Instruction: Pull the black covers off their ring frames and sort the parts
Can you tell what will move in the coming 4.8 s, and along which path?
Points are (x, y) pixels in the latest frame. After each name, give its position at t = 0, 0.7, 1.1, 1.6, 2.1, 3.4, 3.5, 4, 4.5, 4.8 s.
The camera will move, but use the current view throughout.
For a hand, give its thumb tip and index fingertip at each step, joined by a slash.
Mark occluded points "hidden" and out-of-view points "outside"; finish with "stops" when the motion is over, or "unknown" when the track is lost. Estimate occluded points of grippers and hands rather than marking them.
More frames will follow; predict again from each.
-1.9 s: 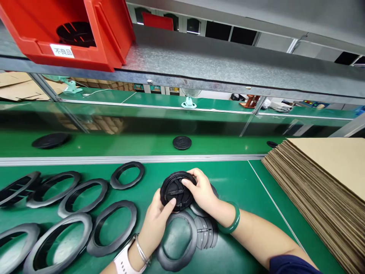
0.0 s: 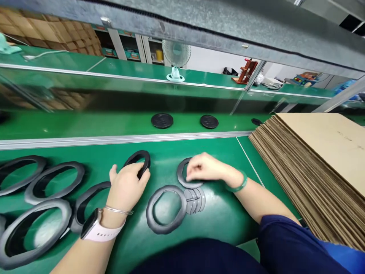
black ring frame: (137, 164) (161, 166) (160, 163) (161, 161) (159, 160) (159, 163) (162, 166) (160, 168) (158, 167) (186, 127)
black ribbed round cover: (194, 200) (200, 199) (160, 158) (161, 160) (160, 160) (160, 162) (162, 166) (161, 168) (159, 167) (186, 127)
left hand: (149, 168)/(148, 170) (164, 178)/(161, 172) (164, 175)/(155, 166) (165, 174)/(154, 165) (165, 174)/(155, 165) (166, 174)/(153, 159) (166, 174)/(155, 160) (159, 167)/(155, 163) (156, 166)/(152, 162) (157, 169)/(148, 162)
right hand: (185, 173)/(188, 173) (199, 193)/(199, 195) (164, 156)/(161, 155) (161, 162)/(161, 162) (161, 162)/(162, 162) (167, 151)/(165, 150) (166, 154)/(165, 153) (166, 157)/(170, 156) (163, 167)/(166, 157) (188, 132)/(189, 126)

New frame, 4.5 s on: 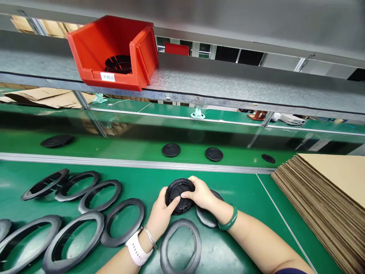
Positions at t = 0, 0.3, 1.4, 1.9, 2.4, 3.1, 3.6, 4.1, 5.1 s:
black ring frame: (180, 196) (211, 160) hidden hidden (220, 157) stops
black ribbed round cover: (180, 196) (211, 160) hidden hidden (220, 157) stops
black ring frame: (181, 248) (181, 248) (183, 194) (180, 195) (180, 188) (174, 198) (177, 193) (184, 195) (185, 194)
black ribbed round cover: (268, 158) (268, 158) hidden hidden (245, 159) (199, 175) (198, 178) (187, 189) (186, 192)
left hand: (177, 195)/(173, 190) (178, 198)/(171, 190) (176, 206)/(179, 193) (177, 200)/(181, 199) (181, 204)/(175, 194) (170, 187)/(175, 187) (173, 188)/(176, 185) (182, 198)/(181, 190) (187, 210)/(179, 195)
right hand: (182, 196)/(185, 187) (207, 164)/(209, 158) unknown

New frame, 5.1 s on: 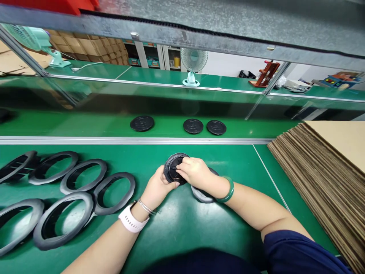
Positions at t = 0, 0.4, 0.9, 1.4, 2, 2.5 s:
right hand: (177, 170)/(179, 170) (178, 171)/(180, 172) (178, 171)/(179, 169) (178, 173)/(177, 167) (179, 173)/(177, 166) (182, 161)/(180, 149)

